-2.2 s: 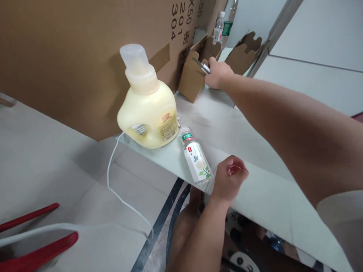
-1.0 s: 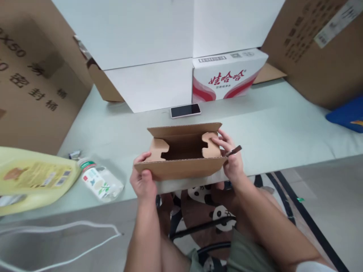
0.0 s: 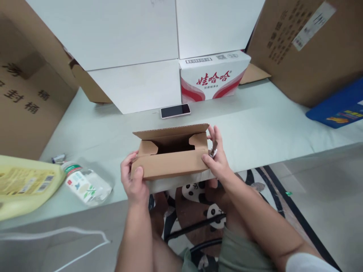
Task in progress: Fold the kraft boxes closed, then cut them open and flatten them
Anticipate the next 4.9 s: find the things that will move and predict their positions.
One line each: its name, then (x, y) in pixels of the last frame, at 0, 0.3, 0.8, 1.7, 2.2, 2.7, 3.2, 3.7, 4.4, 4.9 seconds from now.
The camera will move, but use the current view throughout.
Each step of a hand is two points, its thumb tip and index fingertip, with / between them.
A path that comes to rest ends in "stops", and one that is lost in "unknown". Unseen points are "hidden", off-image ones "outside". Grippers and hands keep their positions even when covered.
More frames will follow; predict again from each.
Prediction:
small kraft cardboard box: (171, 153) (172, 158) (174, 157) (167, 146) (169, 142) (162, 160) (156, 162) stops
white utility knife: (214, 150) (214, 152) (211, 156) (193, 169) (193, 176) (183, 188) (183, 180) (184, 165) (169, 214) (179, 207)
left hand: (140, 166)/(134, 155) (141, 167)/(134, 155) (139, 168)/(144, 157) unknown
right hand: (201, 153)/(213, 126) (201, 156)/(203, 135) (203, 157)/(198, 147) (192, 160)/(186, 145) (197, 166)/(189, 148) (186, 174)/(173, 165) (198, 159)/(187, 159) (198, 155)/(200, 153) (172, 190)/(163, 183) (172, 184)/(163, 183)

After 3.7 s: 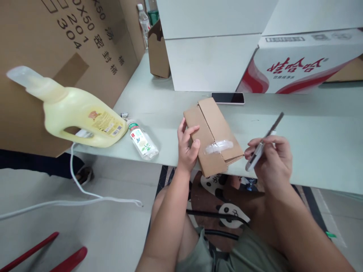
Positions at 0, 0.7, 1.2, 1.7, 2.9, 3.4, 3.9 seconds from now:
small kraft cardboard box: (212, 137) (211, 136) (214, 136) (215, 136) (219, 123) (226, 126) (223, 122)
white utility knife: (262, 145) (268, 180) (264, 180) (317, 170) (262, 150) stops
left hand: (198, 140)/(199, 129) (199, 140)/(198, 128) (201, 139)/(201, 129) (197, 138)/(196, 126) (184, 132)/(185, 124) (206, 149)/(200, 128) (203, 141)/(189, 128)
right hand: (264, 143)/(266, 142) (237, 165)/(229, 155) (234, 160)/(226, 156) (285, 154)/(275, 143) (244, 146)/(244, 130) (239, 147)/(243, 142) (245, 142)/(251, 135)

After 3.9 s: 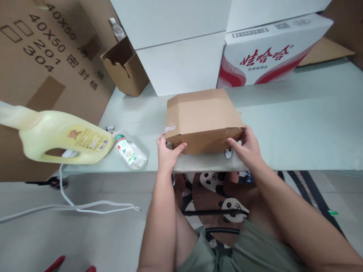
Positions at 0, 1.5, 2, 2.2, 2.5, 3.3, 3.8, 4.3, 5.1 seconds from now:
small kraft cardboard box: (203, 122) (204, 154) (194, 139) (191, 135) (193, 133) (196, 137) (207, 141) outside hidden
left hand: (186, 143)/(173, 133) (160, 139)/(163, 140) unknown
right hand: (225, 138)/(232, 130) (262, 131)/(251, 136) (239, 131)/(241, 126) (234, 133)/(229, 132) (248, 129)/(234, 135) (231, 136)/(231, 138) (240, 151)/(240, 150) outside (225, 146)/(226, 141)

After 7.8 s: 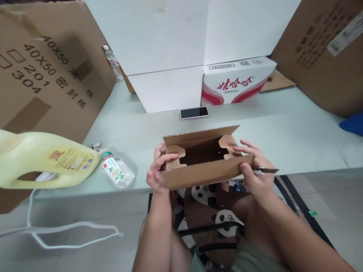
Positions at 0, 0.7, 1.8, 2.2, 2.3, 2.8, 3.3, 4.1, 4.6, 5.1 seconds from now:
small kraft cardboard box: (203, 159) (208, 155) (195, 149) (205, 145) (219, 146) (231, 155) (233, 156) (228, 152) stops
white utility knife: (261, 170) (266, 158) (291, 165) outside outside (349, 183) (333, 174) hidden outside outside
left hand: (142, 171)/(175, 158) (190, 166)/(170, 142) (191, 173)/(174, 151) (192, 166)/(199, 166) (205, 167)/(211, 171) (251, 186)/(248, 168) (259, 188)/(250, 168) (264, 187)/(258, 166) (260, 188)/(259, 166) (259, 188)/(257, 165)
right hand: (237, 163)/(231, 164) (237, 153)/(245, 130) (246, 149)/(236, 148) (265, 165)/(241, 153) (270, 166)/(247, 154) (282, 153)/(259, 151) (299, 150)/(294, 143) (279, 169)/(277, 169) (265, 167)/(254, 162) (263, 166)/(253, 165)

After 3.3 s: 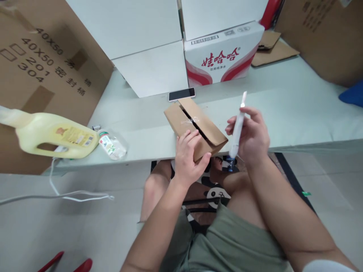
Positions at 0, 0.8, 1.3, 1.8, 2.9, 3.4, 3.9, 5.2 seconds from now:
small kraft cardboard box: (195, 128) (194, 126) (192, 125) (193, 125) hidden (176, 127) (179, 131) (181, 157)
white utility knife: (238, 127) (233, 137) (207, 135) (215, 136) (226, 126) (227, 122) stops
left hand: (208, 153)/(203, 136) (218, 154)/(215, 136) (216, 155)/(214, 135) (216, 155)/(214, 135) unknown
right hand: (245, 117)/(244, 111) (213, 131)/(217, 133) (209, 132)/(203, 129) (210, 133)/(204, 133) (220, 133)/(218, 120) (203, 145)/(201, 123) (197, 151)/(197, 136) (230, 118)/(224, 133)

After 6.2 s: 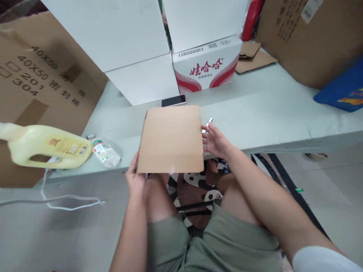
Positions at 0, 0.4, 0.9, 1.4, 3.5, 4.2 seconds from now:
small kraft cardboard box: (172, 140) (186, 137) (182, 136) hidden (229, 61) (229, 61)
small kraft cardboard box: hidden hidden (103, 83) (103, 83) (154, 140) (158, 141)
left hand: (145, 159)/(141, 151) (153, 158)/(151, 146) (138, 138)/(140, 137) (121, 139)/(126, 140) (102, 149)/(117, 140) (128, 143)/(117, 129)
right hand: (205, 122)/(196, 129) (210, 127)/(209, 126) (206, 131)/(205, 130) unknown

